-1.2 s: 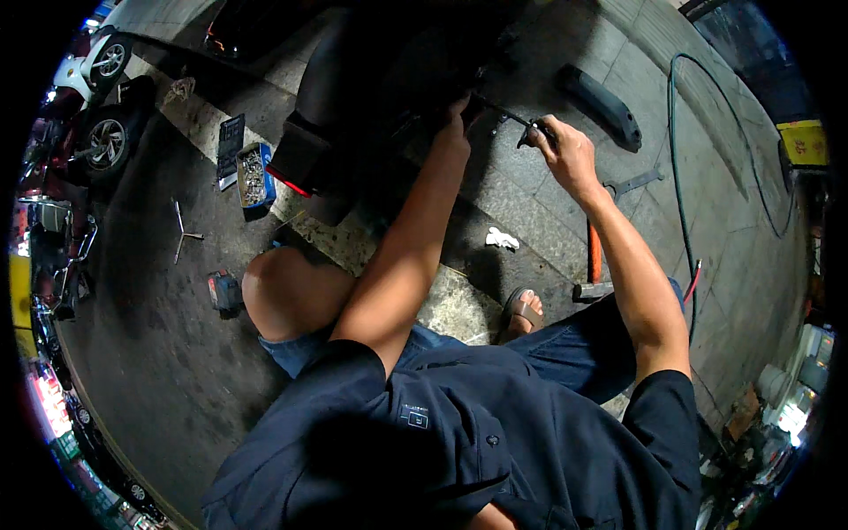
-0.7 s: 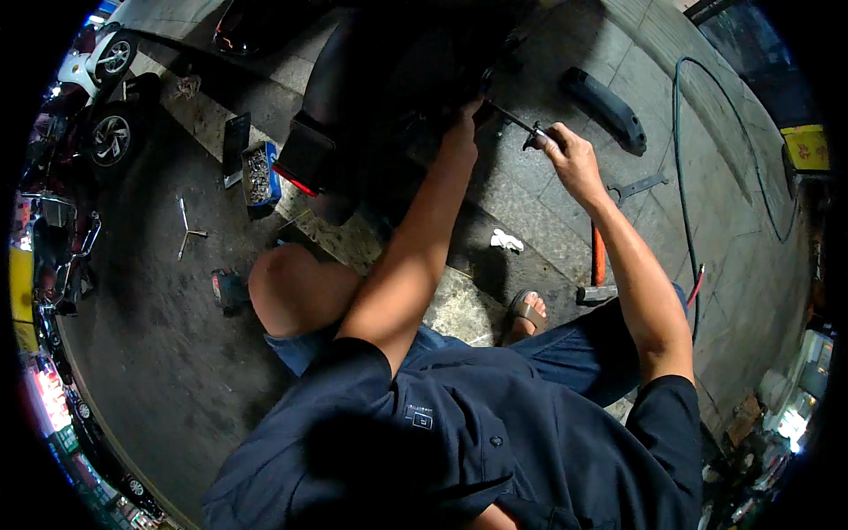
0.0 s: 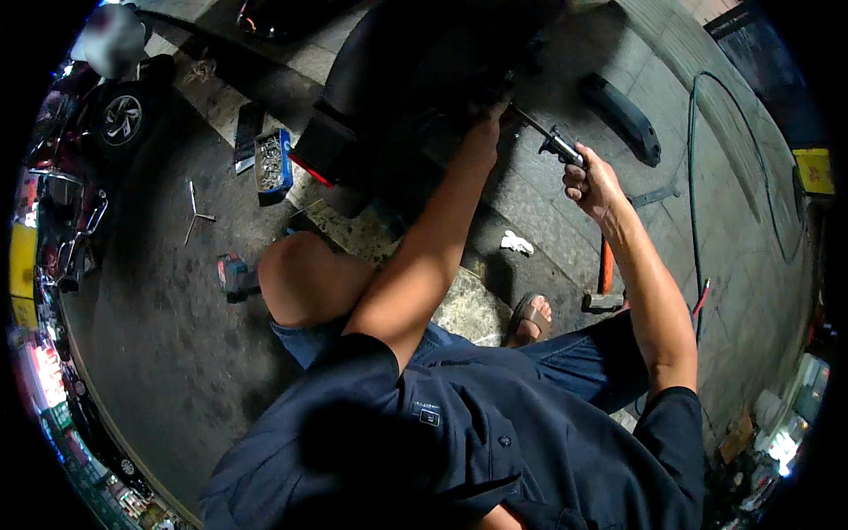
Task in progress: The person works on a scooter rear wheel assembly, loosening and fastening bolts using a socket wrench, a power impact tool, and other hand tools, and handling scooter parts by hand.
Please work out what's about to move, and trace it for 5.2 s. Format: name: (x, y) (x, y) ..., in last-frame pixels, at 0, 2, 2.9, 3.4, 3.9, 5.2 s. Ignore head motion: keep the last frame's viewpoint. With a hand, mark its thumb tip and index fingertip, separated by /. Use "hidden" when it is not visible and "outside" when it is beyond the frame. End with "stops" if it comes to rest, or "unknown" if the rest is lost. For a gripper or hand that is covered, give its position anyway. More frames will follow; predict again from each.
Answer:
long metal socket extension: (546, 134) (523, 203) (494, 271) (613, 141) (573, 145) (554, 136)
cordless impact wrench: (237, 278) (230, 280) (509, 249) (722, 245) (698, 291) (668, 238)
left hand: (491, 88)/(490, 88) (272, 286)/(266, 263) (466, 219)/(458, 248) (623, 155)/(619, 154) (558, 88)/(562, 116) (461, 78)/(451, 73)
right hand: (580, 141)/(576, 161) (517, 212)/(519, 208) (487, 296)/(487, 271) (647, 201)/(647, 185) (609, 259)/(611, 232) (603, 227)/(587, 207)

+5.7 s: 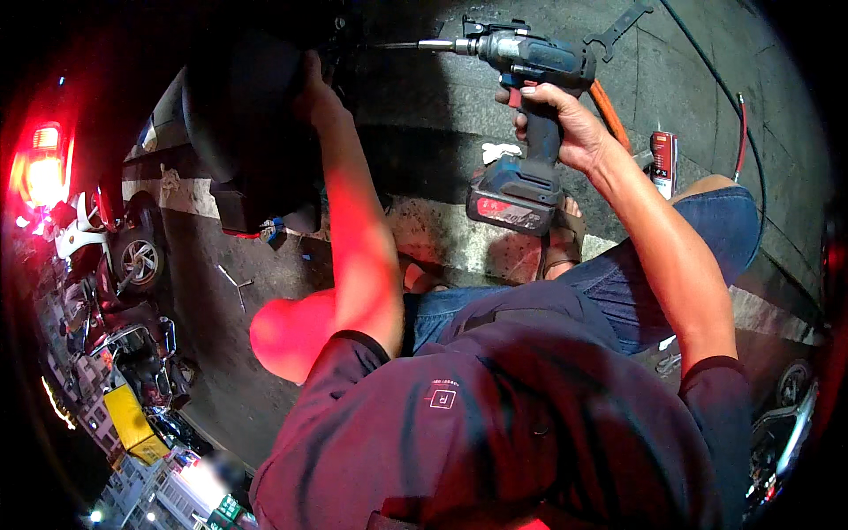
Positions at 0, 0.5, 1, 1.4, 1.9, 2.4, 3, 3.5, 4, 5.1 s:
long metal socket extension: (416, 45) (412, 44) (420, 44) (415, 43) (420, 44) (291, 149) (265, 317) (232, 229) (250, 182) (270, 179)
cordless impact wrench: (535, 77) (536, 74) (541, 76) (539, 71) (555, 70) (476, 65) (346, 222) (287, 265) (282, 264) (294, 257)
left hand: (312, 54)/(309, 62) (314, 54)/(301, 69) (316, 54)/(313, 65) (318, 51)/(304, 65) (396, 49)/(412, 43) (327, 93)/(348, 69) (274, 276)/(282, 264) (241, 234)/(259, 233) (271, 214)/(280, 218) (286, 236)/(289, 234)
right hand: (532, 88)/(518, 94) (530, 87)/(515, 89) (531, 88)/(517, 89) (528, 89)/(515, 88) (549, 93)/(527, 80) (498, 110)/(469, 89) (369, 257)/(340, 242) (305, 278)/(301, 257) (290, 223)/(317, 209) (246, 281)/(251, 266)

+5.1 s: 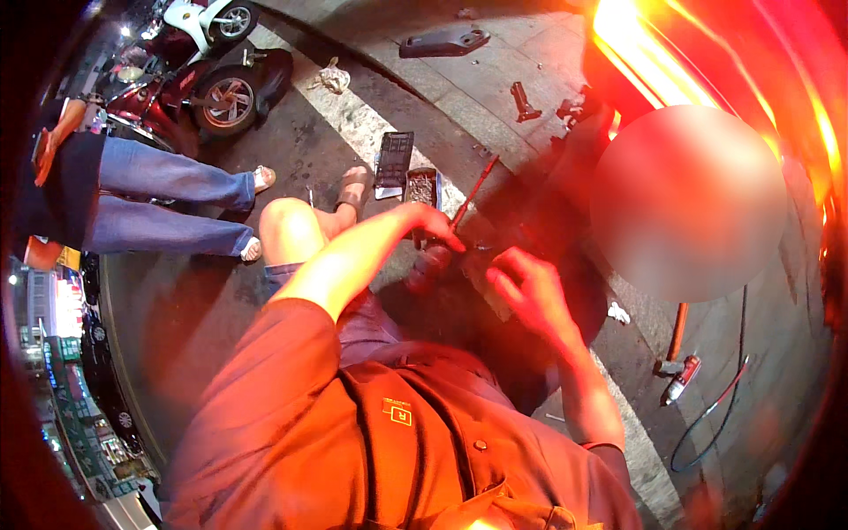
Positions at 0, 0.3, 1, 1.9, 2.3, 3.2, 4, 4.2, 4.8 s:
long metal socket extension: (474, 191) (470, 192) (501, 227) (494, 178) (494, 143) (486, 150) (488, 125) (513, 122) (527, 111)
cordless impact wrench: (431, 265) (422, 261) (415, 253) (424, 191) stops
left hand: (452, 246)/(438, 242) (414, 107)/(410, 101) (471, 102)/(490, 108) (442, 195)/(443, 181) (458, 163)/(461, 157) (542, 122)/(546, 123) (556, 147)/(561, 149) (562, 140)/(564, 145) (576, 114)/(577, 121)
right hand: (487, 275)/(493, 265) (438, 254)/(456, 232) (448, 229)/(466, 249) (485, 174)/(479, 182) (491, 126)/(479, 127) (474, 156)/(476, 168) (462, 127)/(455, 129) (484, 127)/(479, 128) (502, 115)/(495, 120)

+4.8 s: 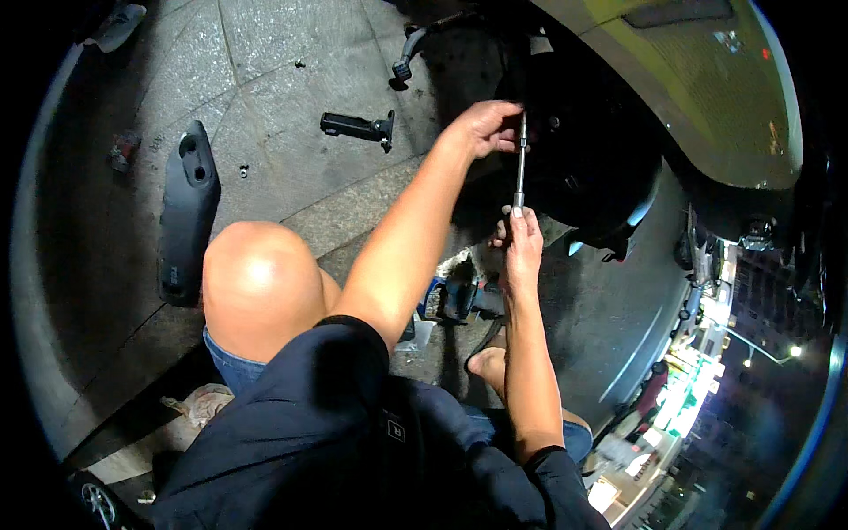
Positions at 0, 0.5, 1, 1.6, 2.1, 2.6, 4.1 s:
long metal socket extension: (521, 172) (511, 188) (523, 179) (522, 169) (529, 135) hidden (474, 108)
left hand: (523, 105)/(528, 112) (521, 104)/(523, 110) (520, 108)/(524, 111) (533, 107)/(538, 104) (538, 105)/(543, 106) (538, 98)/(534, 86) (526, 95)/(519, 82)
right hand: (517, 207)/(503, 213) (565, 93)/(561, 77) (566, 92)/(559, 81) (565, 92)/(558, 86) (566, 94)/(566, 95) (557, 85)/(557, 85) (495, 99)/(478, 97)

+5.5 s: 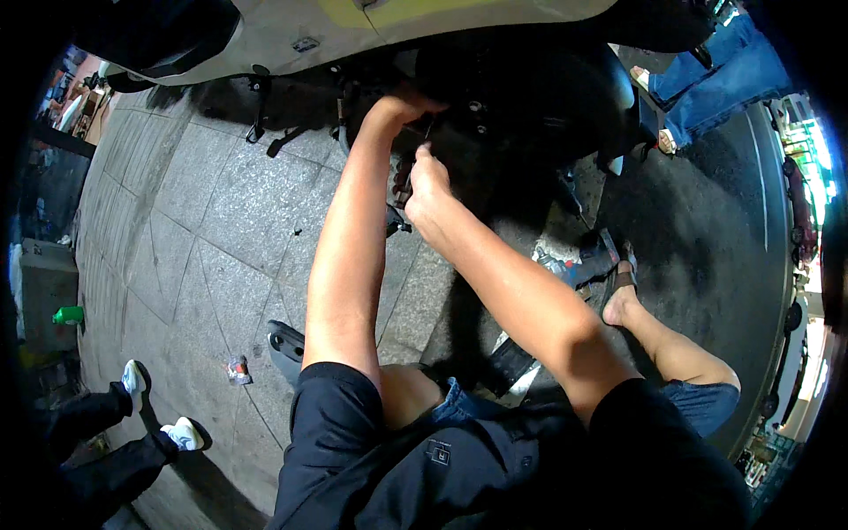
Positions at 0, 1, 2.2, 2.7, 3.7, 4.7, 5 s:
long metal socket extension: (423, 148) (414, 159) (414, 157) (411, 166) (471, 176) (462, 182) (457, 185)
left hand: (455, 107)/(446, 95) (441, 110)/(429, 93) (444, 96)/(427, 90) (430, 96)/(426, 97) (448, 210)/(460, 214) (475, 195)/(458, 186) (438, 190)/(457, 193)
right hand: (432, 143)/(416, 150) (422, 145)/(404, 153) (428, 137)/(415, 151) (424, 144)/(404, 159) (471, 155)/(463, 176) (499, 119)/(502, 113) (493, 117)/(492, 111)

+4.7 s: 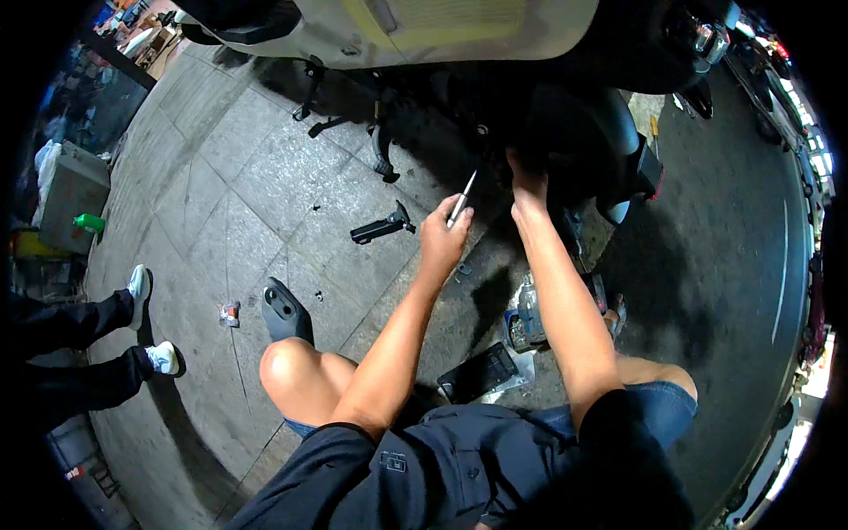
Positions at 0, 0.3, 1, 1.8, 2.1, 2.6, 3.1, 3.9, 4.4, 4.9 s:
long metal socket extension: (464, 196) (457, 196) (462, 183) (466, 186) (451, 183) (441, 234) (432, 209) (395, 308) (434, 429) (442, 412)
cordless impact wrench: (527, 314) (527, 314) (527, 314) (527, 314) (527, 314) (527, 314) (527, 314) (527, 314) (545, 318) (544, 323)
left hand: (472, 209)/(461, 199) (439, 198)/(454, 203) (455, 194)/(463, 187) (454, 183)/(471, 184) (454, 188)/(448, 170) (444, 221)/(446, 229) (428, 197)/(432, 192) (405, 306)/(409, 298) (451, 431)/(451, 431) (446, 400)/(453, 404)
right hand: (511, 146)/(519, 142) (509, 145)/(511, 140) (507, 148)/(519, 147) (511, 139)/(527, 131) (504, 140)/(526, 127) (545, 286)/(542, 267) (602, 296)/(604, 266) (566, 310)/(545, 280) (559, 315)/(536, 295) (549, 317)/(543, 293)

